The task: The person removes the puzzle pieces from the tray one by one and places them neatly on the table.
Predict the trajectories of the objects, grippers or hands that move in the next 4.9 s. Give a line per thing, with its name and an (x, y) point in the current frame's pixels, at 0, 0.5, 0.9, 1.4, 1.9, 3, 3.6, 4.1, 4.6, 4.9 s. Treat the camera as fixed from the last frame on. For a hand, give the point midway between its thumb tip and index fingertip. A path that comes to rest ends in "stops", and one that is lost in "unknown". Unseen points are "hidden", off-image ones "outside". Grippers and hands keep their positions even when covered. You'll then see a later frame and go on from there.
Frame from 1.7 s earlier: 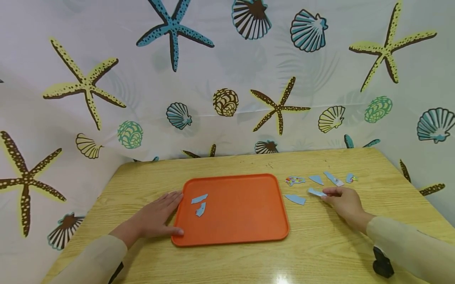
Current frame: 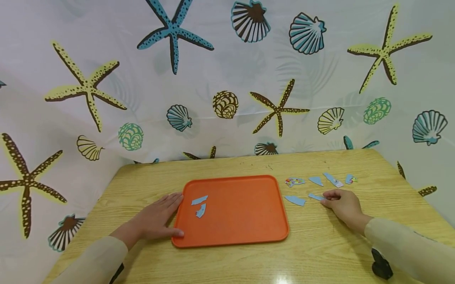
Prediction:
right hand: (301, 193) (299, 189) (287, 181) (260, 180) (227, 190) (193, 202) (191, 204) stops

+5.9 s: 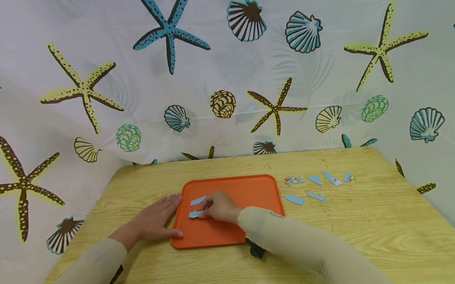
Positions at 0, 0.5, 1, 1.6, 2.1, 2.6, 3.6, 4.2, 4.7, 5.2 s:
notched light blue puzzle piece: (196, 214) (195, 211) (196, 212) (210, 199) (238, 188) (268, 181) (325, 184) (334, 191) (334, 195) (335, 195)
right hand: (191, 206) (189, 204) (190, 204) (203, 194) (228, 185) (255, 180) (307, 182) (313, 188) (314, 191) (315, 193)

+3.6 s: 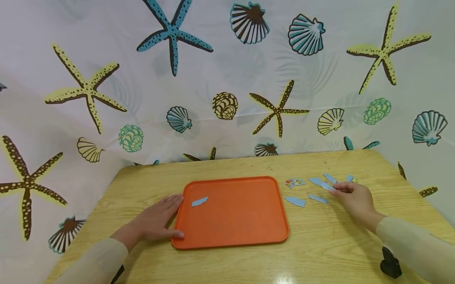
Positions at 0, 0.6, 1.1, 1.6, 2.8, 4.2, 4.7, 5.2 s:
notched light blue puzzle piece: (327, 186) (336, 193) (336, 197) stops
right hand: (308, 184) (315, 190) (316, 193) (317, 195) (317, 196) (238, 179) (202, 184) (186, 193)

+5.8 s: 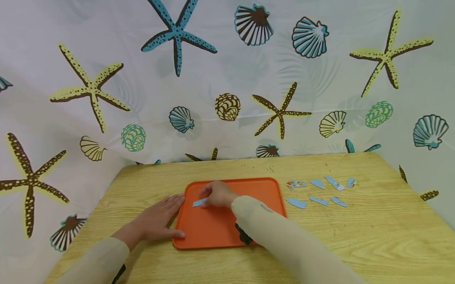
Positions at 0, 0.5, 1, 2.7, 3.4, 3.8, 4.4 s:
wide light blue puzzle piece: (200, 202) (200, 203) (200, 204) (224, 188) (260, 184) (284, 181) (319, 180)
right hand: (191, 195) (193, 197) (193, 197) (215, 183) (247, 181) (268, 177) (299, 176)

